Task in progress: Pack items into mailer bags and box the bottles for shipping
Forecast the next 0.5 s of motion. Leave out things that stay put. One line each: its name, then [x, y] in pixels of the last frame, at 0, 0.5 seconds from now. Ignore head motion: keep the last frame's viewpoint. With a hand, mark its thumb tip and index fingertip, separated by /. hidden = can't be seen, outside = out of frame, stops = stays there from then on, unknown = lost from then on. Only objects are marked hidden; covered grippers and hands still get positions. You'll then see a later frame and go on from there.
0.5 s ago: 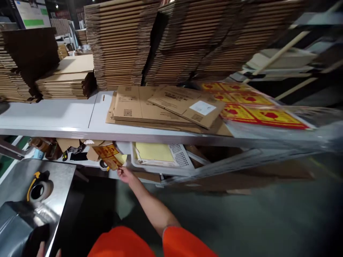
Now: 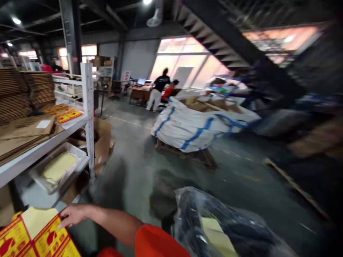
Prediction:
red and yellow sticker sheet: [35, 236] outside
right hand: [58, 233]/[64, 225] [69, 230]/[64, 211]

